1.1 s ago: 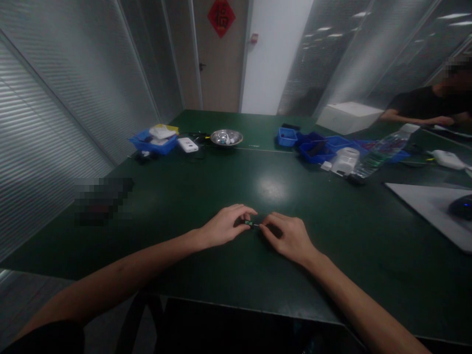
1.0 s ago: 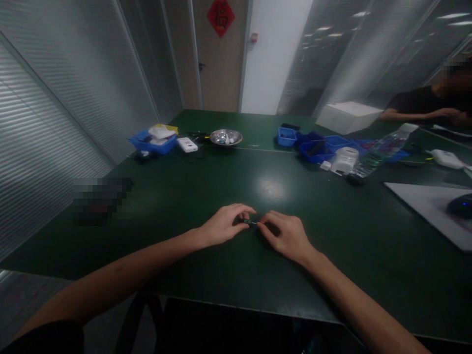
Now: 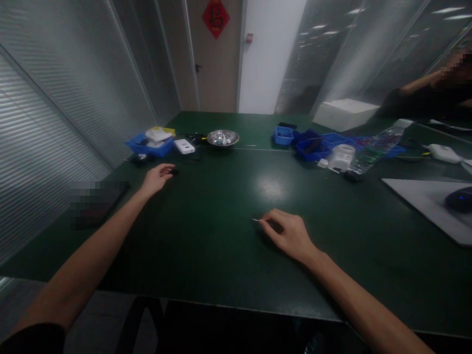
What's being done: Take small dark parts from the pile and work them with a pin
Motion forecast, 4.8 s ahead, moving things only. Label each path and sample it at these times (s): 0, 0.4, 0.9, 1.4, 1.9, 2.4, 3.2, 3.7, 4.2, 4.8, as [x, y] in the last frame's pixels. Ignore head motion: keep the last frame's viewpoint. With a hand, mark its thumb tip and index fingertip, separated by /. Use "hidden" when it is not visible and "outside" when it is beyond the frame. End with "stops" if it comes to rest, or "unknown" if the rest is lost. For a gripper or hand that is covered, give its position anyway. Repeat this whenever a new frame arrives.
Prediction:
thin metal pin: [257, 220] [256, 220] [256, 221] [255, 222] [256, 222] [255, 223] [255, 223] [254, 225] [252, 227] [249, 226]
small black plastic shell: [174, 172] [172, 173] [172, 173] [172, 173] [172, 173] [172, 174] [172, 177] [237, 224] stops
left hand: [174, 176]/[176, 167] [169, 177]/[162, 179] [164, 172]/[163, 171] [169, 172]/[170, 168] [172, 172]/[173, 169] [176, 173]/[175, 170] [179, 176]/[174, 175] [244, 229]/[245, 225] [246, 231]/[247, 227] [247, 232]/[249, 228]
right hand: [263, 222]/[263, 224] [263, 222]/[263, 225] [262, 224]/[262, 226] [262, 223]/[261, 226] [261, 224]/[261, 226] [262, 224]/[262, 227] [261, 224]/[261, 227] [260, 226]/[262, 229] [259, 228]/[260, 231] [255, 228]/[256, 230]

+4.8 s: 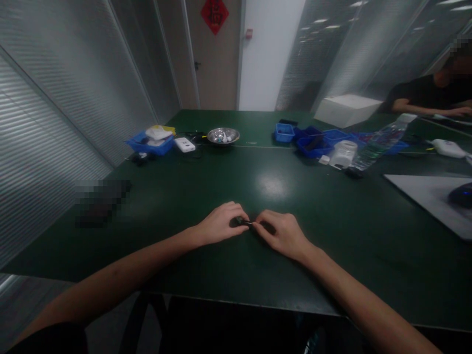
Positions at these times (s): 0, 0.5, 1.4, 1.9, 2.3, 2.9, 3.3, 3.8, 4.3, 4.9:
small black plastic shell: [240, 223] [234, 224] [160, 168] stops
left hand: [248, 229]/[250, 225] [231, 224]/[241, 226] [159, 170]/[153, 170] [160, 164]/[159, 162] [171, 170]/[169, 168] [153, 162]/[151, 158] [157, 164]/[158, 162] [158, 167]/[159, 165] stops

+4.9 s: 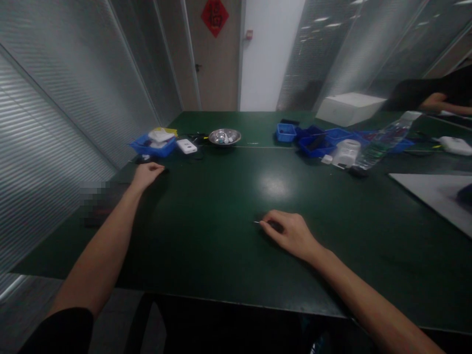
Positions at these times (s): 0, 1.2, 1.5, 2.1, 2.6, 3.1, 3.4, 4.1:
thin metal pin: [257, 222] [256, 222] [259, 221] [252, 222] [256, 224] [263, 211] stops
small black plastic shell: [164, 171] [233, 204] [243, 218] [244, 222] [246, 224] [248, 224] [249, 225] [173, 172]
tiny green circuit board: hidden [236, 204] [249, 218] [250, 221] [251, 224] [254, 217] [255, 213] hidden
left hand: [163, 171]/[163, 170] [231, 206]/[234, 202] [249, 224]/[253, 220] [253, 229]/[255, 225] [251, 230]/[255, 225] [251, 230]/[259, 205] [252, 231]/[254, 226] [176, 173]/[174, 171]
right hand: [264, 224]/[264, 227] [263, 224]/[263, 226] [265, 223]/[266, 226] [259, 223]/[259, 226] [261, 225]/[262, 228] [268, 214]/[268, 217] [271, 210]/[272, 215] [271, 211]/[272, 215]

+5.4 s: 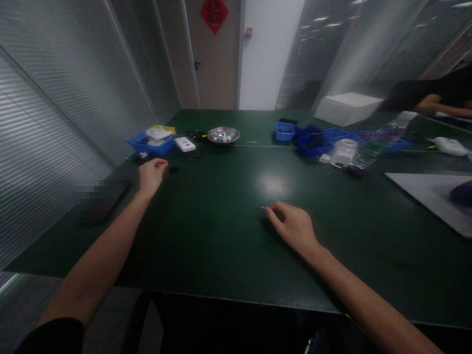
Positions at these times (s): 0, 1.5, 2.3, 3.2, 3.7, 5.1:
thin metal pin: [264, 207] [264, 208] [264, 209] [264, 208] [256, 219] [258, 215]
small black plastic shell: [173, 169] [173, 169] hidden [173, 169] [238, 212] [228, 202]
right hand: [268, 210]/[270, 214] [268, 210]/[269, 214] [268, 210]/[269, 214] [268, 210]/[269, 213] [263, 220]/[264, 222] [264, 217]/[264, 220]

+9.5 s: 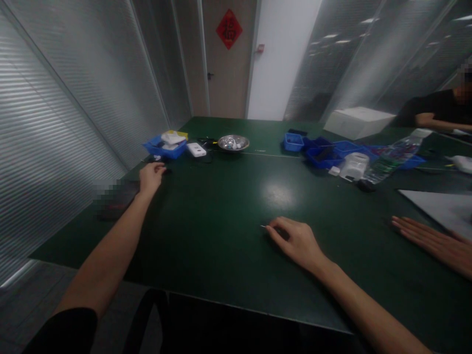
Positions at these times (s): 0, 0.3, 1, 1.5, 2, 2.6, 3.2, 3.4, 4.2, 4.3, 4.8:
small black plastic shell: [167, 171] [167, 171] [167, 170] [166, 172] [244, 215] [253, 224] [254, 222] [252, 225] [176, 170] stops
tiny green circuit board: hidden hidden hidden hidden [250, 217] [260, 224] hidden hidden hidden hidden hidden
left hand: [164, 169]/[164, 165] [166, 170]/[167, 168] [166, 170]/[164, 169] [168, 170]/[168, 169] [248, 219]/[250, 215] [258, 230]/[262, 226] [259, 230]/[263, 225] [253, 231]/[260, 228] [172, 175]/[167, 172] [171, 175]/[168, 176] [172, 168]/[172, 168]

